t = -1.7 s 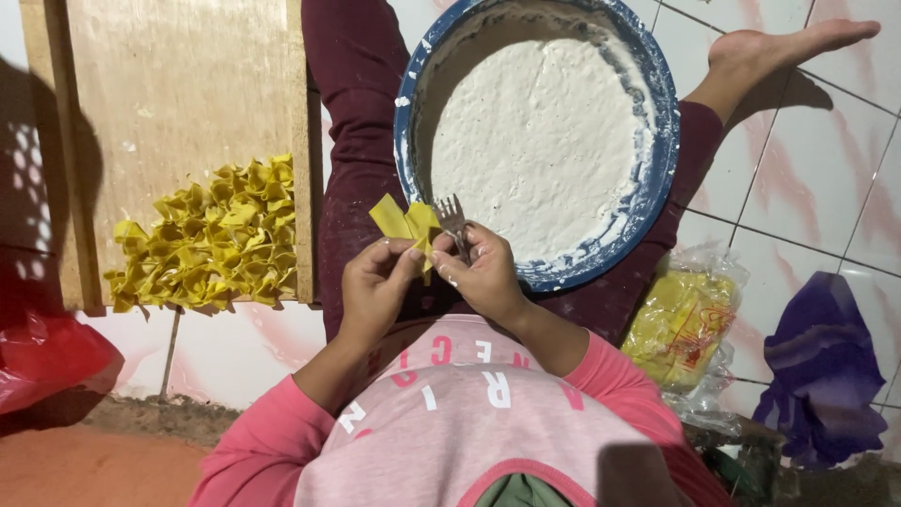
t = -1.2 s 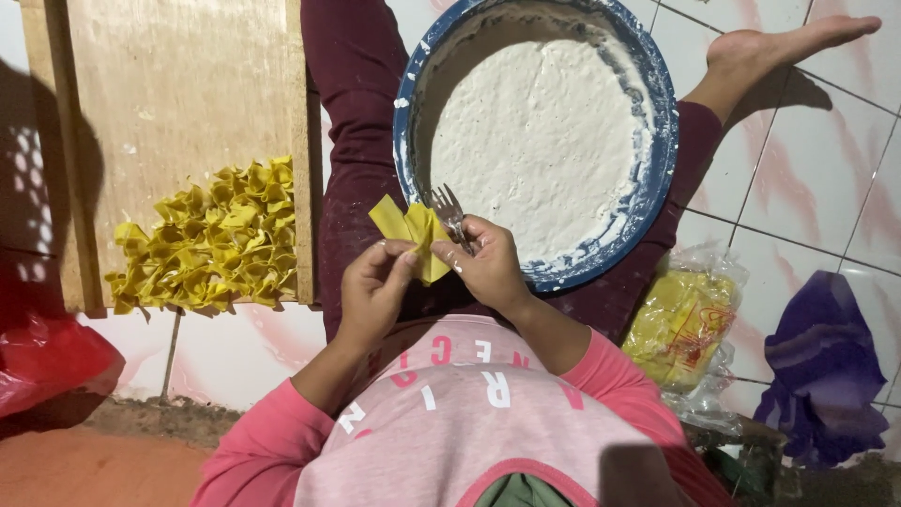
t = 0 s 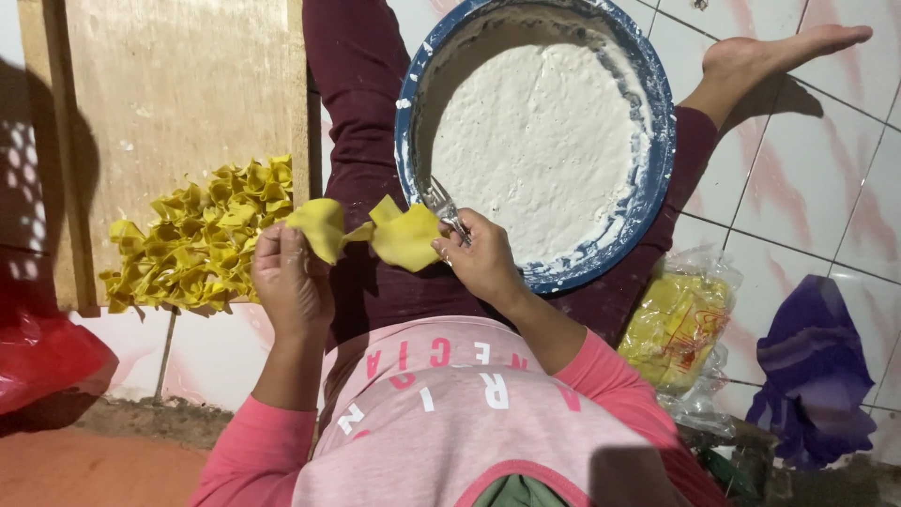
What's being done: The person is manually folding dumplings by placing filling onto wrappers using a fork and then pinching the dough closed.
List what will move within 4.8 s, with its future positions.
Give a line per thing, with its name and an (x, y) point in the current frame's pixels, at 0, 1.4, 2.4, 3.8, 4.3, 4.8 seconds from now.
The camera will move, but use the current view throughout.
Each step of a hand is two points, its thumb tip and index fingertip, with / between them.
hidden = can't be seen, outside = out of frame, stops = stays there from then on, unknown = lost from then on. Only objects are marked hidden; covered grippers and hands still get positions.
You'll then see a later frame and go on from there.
metal fork: (452, 217) (428, 244) (446, 236) (535, 266) (523, 261) (512, 260)
yellow dumpling wrapper: (318, 228) (391, 236) (330, 222) (401, 225) (402, 227) (413, 228)
yellow dumpling wrapper: (408, 237) (421, 219) hidden hidden hidden hidden
left hand: (287, 232)/(288, 230) (400, 250)/(401, 250) (279, 220)/(305, 205) (376, 221)/(384, 210) (377, 222)/(386, 213) (384, 221)/(393, 215)
right hand: (433, 242)/(442, 234) (403, 267)/(416, 260) (424, 246)/(426, 248) (548, 265)/(529, 262) (533, 265)/(520, 261) (524, 268)/(514, 259)

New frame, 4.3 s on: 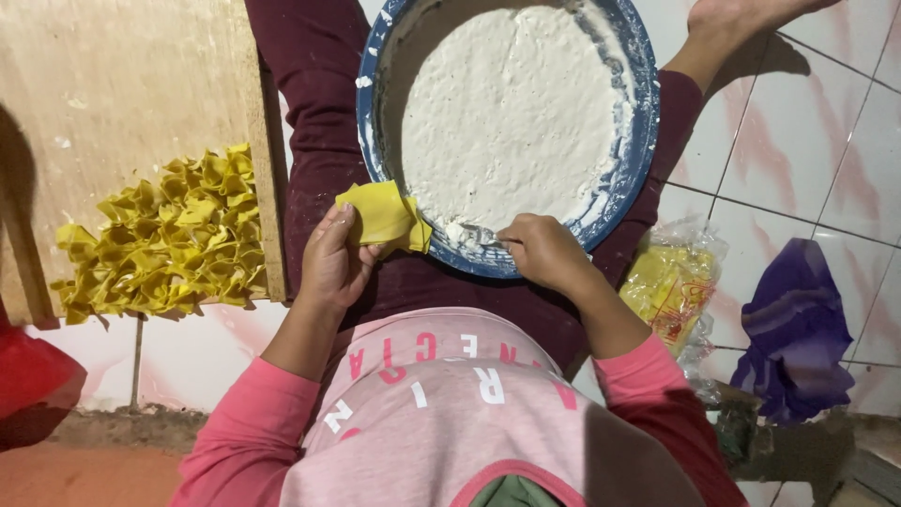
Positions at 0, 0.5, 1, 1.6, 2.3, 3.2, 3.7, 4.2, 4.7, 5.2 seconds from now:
metal fork: (503, 239) (490, 240) (456, 232) (483, 244) (458, 239) (454, 245) (450, 252) (468, 225) (468, 219) (465, 228)
yellow dumpling wrapper: (374, 213) (385, 213) (412, 219) (405, 212) (432, 236) (428, 234) (426, 243) (426, 240) (436, 233) (441, 226)
left hand: (347, 209)/(356, 199) (353, 208)/(362, 201) (379, 209)/(392, 205) (370, 199)/(394, 181) (421, 223)/(444, 227) (419, 233)/(430, 224) (429, 242)/(433, 229) (414, 236)/(422, 223) (433, 241)/(426, 222) (434, 246)/(438, 212)
right hand: (513, 244)/(500, 240) (503, 248)/(492, 239) (465, 239)/(457, 230) (459, 247)/(466, 219) (448, 246)/(439, 209) (444, 240)/(437, 234) (438, 242)/(426, 233) (462, 234)/(453, 235) (432, 250)/(448, 234) (449, 230)/(445, 227)

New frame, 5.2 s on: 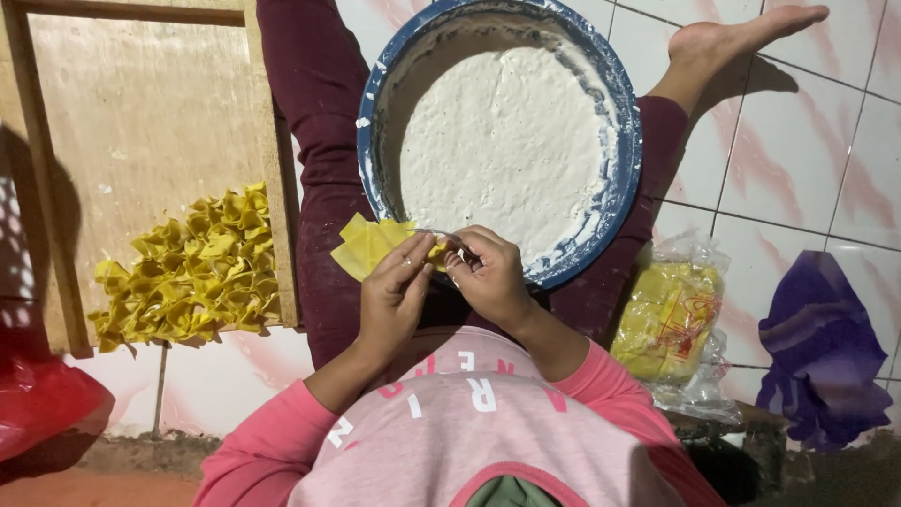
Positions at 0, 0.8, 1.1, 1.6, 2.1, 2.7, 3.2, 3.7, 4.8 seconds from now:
metal fork: (462, 249) (496, 230) (497, 233) (492, 234) (492, 239) (485, 238) (473, 246) (489, 249) (474, 242)
yellow dumpling wrapper: (438, 248) (280, 238) (121, 268) (105, 267) (131, 244) hidden hidden hidden hidden
yellow dumpling wrapper: (380, 241) (380, 241) (380, 241) (380, 241) (380, 241) (393, 233) (397, 237) (402, 246) (368, 252)
left hand: (432, 267)/(434, 235) (288, 241)/(276, 239) (145, 250)/(132, 255) (128, 251)/(118, 258) (152, 232)/(135, 229) (420, 252)/(408, 235) (418, 244)/(415, 242) (376, 230)/(379, 230) (350, 227)/(369, 222)
right hand: (446, 252)/(442, 249) (493, 231)/(485, 236) (496, 231)/(486, 235) (490, 233)/(484, 237) (484, 241)/(478, 238) (496, 248)/(486, 238) (492, 250)/(473, 250) (509, 259)/(493, 253) (483, 247)/(474, 240)

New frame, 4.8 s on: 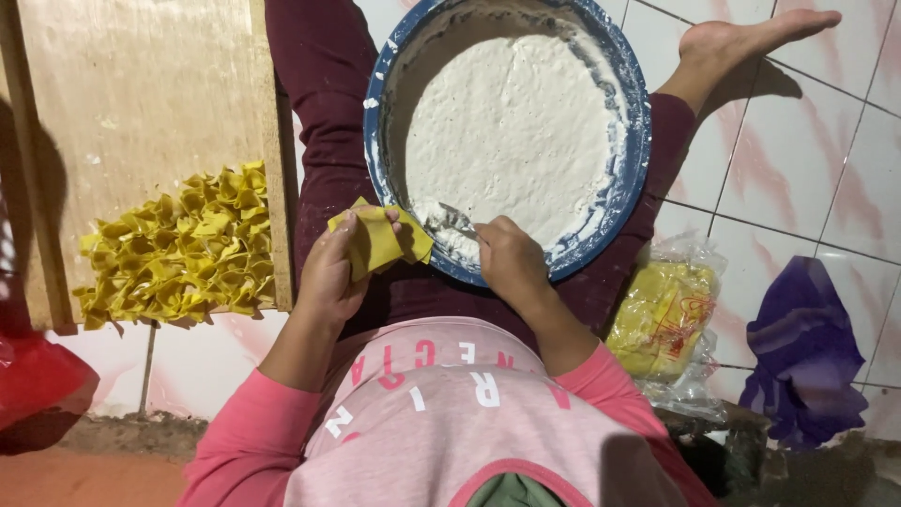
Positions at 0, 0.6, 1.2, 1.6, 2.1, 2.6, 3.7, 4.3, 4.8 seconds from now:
metal fork: (476, 232) (470, 225) (460, 233) (448, 224) (444, 228) (465, 223) (445, 226) (445, 241) (473, 253)
yellow dumpling wrapper: (369, 238) (360, 228) (367, 218) (403, 212) (393, 209) (356, 204) (381, 214) (428, 226) (444, 241)
left hand: (351, 212)/(370, 207) (333, 221)/(342, 212) (333, 207)/(351, 205) (364, 198)/(388, 194) (351, 196)/(373, 188) (312, 193)/(332, 184) (341, 197)/(361, 200) (415, 203)/(435, 224) (432, 215)/(456, 210)
right hand: (484, 238)/(475, 231) (479, 229)/(469, 222) (463, 241)/(455, 231) (463, 235)/(450, 222) (463, 238)/(452, 225) (479, 234)/(470, 226) (477, 233)/(459, 220) (459, 235)/(449, 234) (460, 252)/(461, 242)

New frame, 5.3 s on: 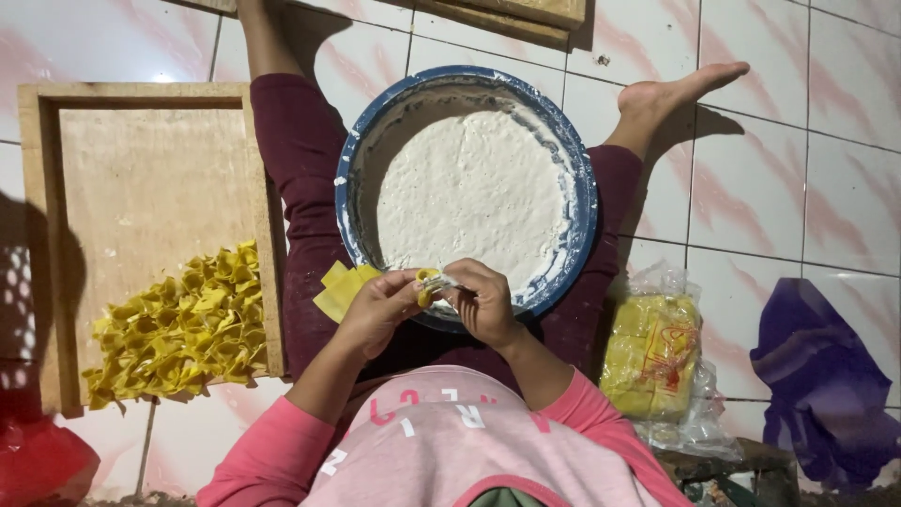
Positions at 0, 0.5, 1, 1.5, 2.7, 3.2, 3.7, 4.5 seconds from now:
metal fork: (450, 283) (447, 293) (440, 286) (463, 261) (451, 263) (441, 264) (461, 283) (460, 282)
yellow dumpling wrapper: (427, 286) (422, 289) (419, 290) (421, 278) (429, 274) (400, 282) (193, 315) (93, 367)
left hand: (420, 283)/(427, 272) (426, 291)/(427, 278) (418, 291)/(418, 277) (411, 278)/(415, 265) (419, 286)/(422, 262) (399, 288)/(397, 269) (205, 310)/(197, 309) (106, 364)/(96, 370)
right hand: (433, 290)/(436, 281) (434, 292)/(429, 287) (430, 280)/(425, 273) (446, 274)/(444, 269) (434, 284)/(435, 270) (429, 279)/(435, 285) (458, 290)/(451, 279) (455, 288)/(449, 278)

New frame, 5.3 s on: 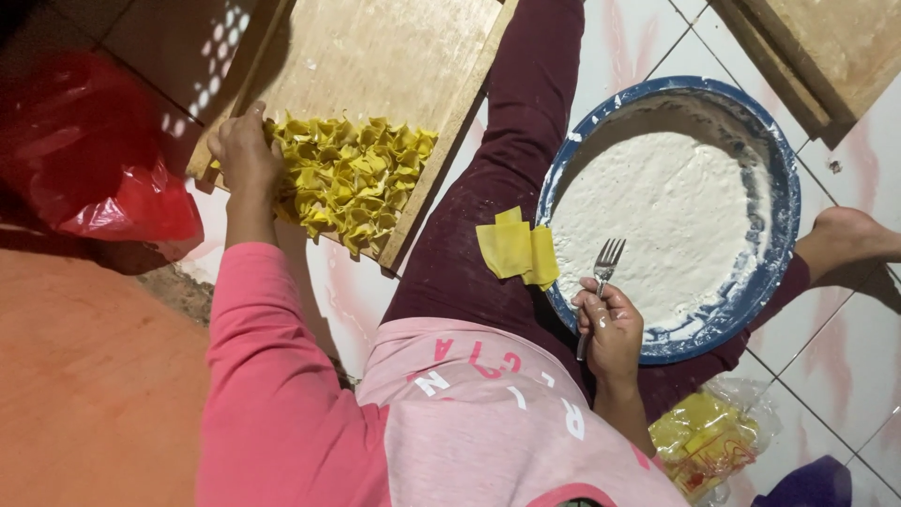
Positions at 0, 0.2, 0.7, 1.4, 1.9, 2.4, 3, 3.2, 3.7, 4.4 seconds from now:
metal fork: (595, 292) (597, 290) (597, 288) (605, 282) (622, 301) (607, 297) (613, 301) (610, 306) (609, 309) (632, 268)
yellow dumpling wrapper: (504, 249) (504, 249) (504, 249) (504, 249) (534, 237) (521, 241) (516, 234) (515, 233) (515, 230) (600, 236)
left hand: (272, 149)/(261, 111) (268, 142)/(261, 113) (271, 135)/(267, 116) (472, 198)/(480, 196) (518, 254)/(520, 248) (507, 220)/(512, 222) (505, 219)/(514, 212) (501, 218)/(510, 211) (498, 213)/(507, 209) (584, 210)/(582, 219)
right hand: (590, 295)/(586, 280) (591, 294)/(587, 280) (590, 292)/(588, 278) (597, 289)/(593, 276) (621, 311)/(618, 296) (624, 310)/(605, 296) (628, 313)/(612, 310) (620, 317)/(607, 308) (618, 317)/(609, 309) (627, 276)/(632, 263)

